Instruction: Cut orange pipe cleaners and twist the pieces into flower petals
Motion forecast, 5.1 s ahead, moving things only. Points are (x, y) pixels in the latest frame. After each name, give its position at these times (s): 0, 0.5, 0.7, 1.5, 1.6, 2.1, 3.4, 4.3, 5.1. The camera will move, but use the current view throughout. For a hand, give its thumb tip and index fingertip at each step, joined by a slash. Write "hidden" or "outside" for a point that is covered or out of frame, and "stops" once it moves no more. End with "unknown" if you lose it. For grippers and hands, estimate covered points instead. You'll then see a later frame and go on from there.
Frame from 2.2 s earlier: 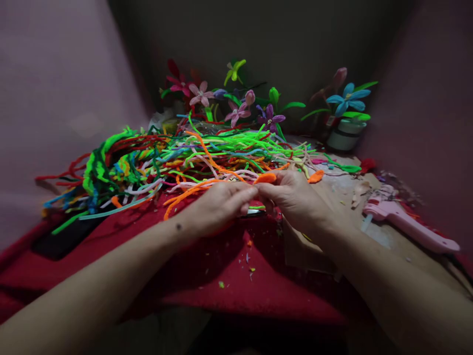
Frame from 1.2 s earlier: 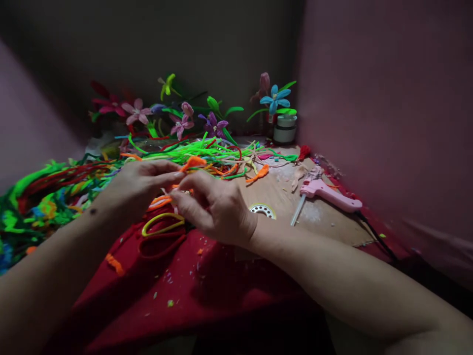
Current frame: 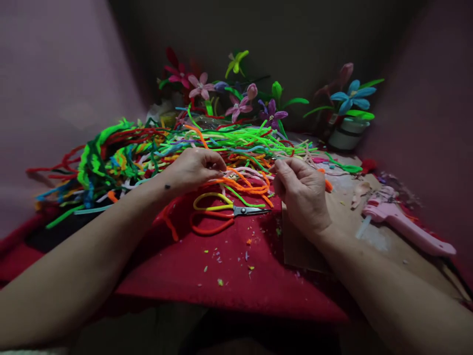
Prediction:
long orange pipe cleaner: (216, 181) (216, 181) (216, 181) (216, 181) (216, 181) (223, 183) (184, 204) (209, 212) (262, 224)
left hand: (225, 175)/(225, 175) (214, 172)/(215, 175) (215, 166)/(216, 169) (224, 156)/(225, 158) (223, 158)/(225, 160) (220, 182)/(223, 182) (241, 182)/(231, 191) (247, 205)/(231, 211) (223, 324)/(217, 353)
right hand: (275, 161)/(274, 177) (271, 164)/(273, 177) (266, 168)/(269, 170) (255, 176)/(258, 173) (260, 174)/(262, 174) (254, 183)/(256, 178) (258, 168)/(259, 171) (271, 163)/(277, 163) (300, 155)/(316, 146)

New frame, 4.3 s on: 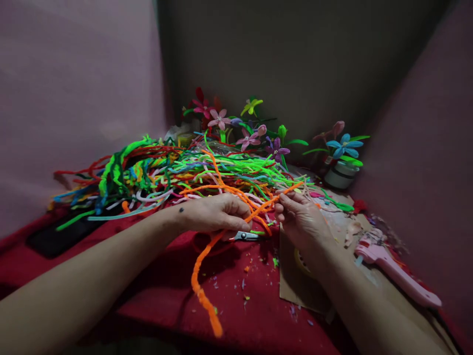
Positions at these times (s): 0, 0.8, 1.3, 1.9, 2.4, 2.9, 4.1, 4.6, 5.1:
long orange pipe cleaner: (220, 234) (269, 254) (243, 263) (259, 258) (266, 258) (271, 257) (231, 245) (233, 239) (243, 188)
scissors with red and yellow handles: (238, 236) (238, 236) (233, 236) (237, 214) (236, 219) (236, 222) (237, 199) (251, 197) (249, 203)
left hand: (255, 231)/(239, 235) (227, 351)/outside (221, 230)/(221, 234) (222, 217)/(228, 215) (220, 218)/(224, 219) (221, 221)/(223, 224) (255, 218)/(245, 215) (268, 212)/(251, 203) unknown
right hand: (277, 196)/(282, 196) (302, 191)/(316, 186) (281, 203)/(281, 197) (276, 205)/(278, 200) (274, 211)/(279, 212) (273, 212)/(278, 212) (265, 212)/(267, 209) (270, 208)/(272, 203) (295, 192)/(303, 187)

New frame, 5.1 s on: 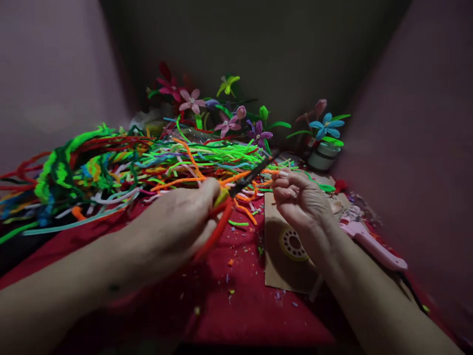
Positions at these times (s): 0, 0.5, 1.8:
scissors with red and yellow handles: (225, 196) (224, 202) (219, 205)
right hand: (276, 179)/(284, 173) (269, 180)/(276, 176) (263, 185)/(272, 180)

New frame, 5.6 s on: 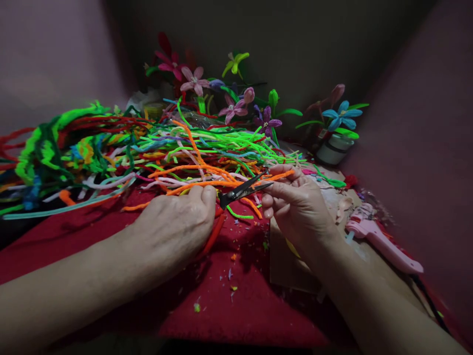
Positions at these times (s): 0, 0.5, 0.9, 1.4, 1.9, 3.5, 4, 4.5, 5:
long orange pipe cleaner: (208, 183) (205, 186) (212, 184) (209, 183) (206, 185) (218, 193) (233, 195) (234, 194) (255, 188)
scissors with red and yellow handles: (222, 203) (222, 204) (222, 202) (221, 200) (221, 202) (226, 182) (222, 184) (215, 185) (212, 190)
right hand: (265, 184)/(276, 171) (263, 188)/(273, 173) (264, 186)/(275, 173) (265, 187)/(274, 172) (265, 191)/(272, 175) (265, 176)/(265, 175) (269, 171)/(267, 178) (298, 150)/(292, 163) (261, 173)/(257, 181)

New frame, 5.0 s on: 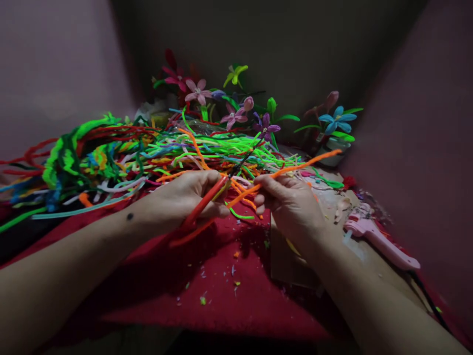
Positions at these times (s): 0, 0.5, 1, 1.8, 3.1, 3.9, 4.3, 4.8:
long orange pipe cleaner: (255, 188) (273, 183) (277, 174) (272, 176) (235, 213) (234, 196) (226, 182) (226, 183)
scissors with red and yellow handles: (216, 190) (216, 187) (209, 184) (213, 213) stops
left hand: (233, 215)/(224, 201) (237, 213)/(228, 205) (230, 207)/(214, 199) (243, 198)/(251, 171) (229, 168)/(231, 175) (231, 171)/(233, 176) (226, 164)/(226, 177) (232, 174)/(230, 183)
right hand: (260, 175)/(257, 182) (243, 196)/(244, 197) (269, 170)/(271, 178) (261, 178)/(262, 173) (241, 212)/(242, 224) (241, 192)/(223, 199) (231, 200)/(236, 212) (239, 195)/(234, 197)

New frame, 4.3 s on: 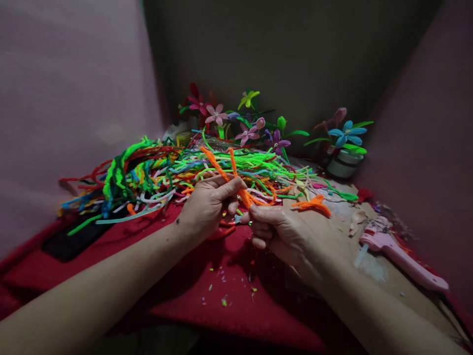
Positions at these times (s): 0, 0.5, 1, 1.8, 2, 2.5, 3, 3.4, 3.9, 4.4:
long orange pipe cleaner: (245, 195) (245, 196) (243, 193) (245, 191) (246, 191) (245, 197) (248, 201) (252, 200) (256, 203) (252, 206)
left hand: (245, 180)/(245, 191) (250, 189)/(248, 196) (251, 189)/(247, 201) (255, 192)/(248, 201) (256, 193)/(248, 205) (253, 191)/(242, 201) (257, 196)/(252, 203) (256, 200)/(252, 205) (252, 200)/(255, 202) (249, 205)/(251, 206)
right hand: (250, 212)/(254, 222) (256, 207)/(252, 208) (248, 215)/(247, 223) (250, 214)/(248, 215) (248, 218)/(246, 221) (245, 217)/(244, 220) (250, 214)/(247, 217) (252, 209)/(251, 214) (255, 209)/(255, 214) (256, 215)/(257, 221)

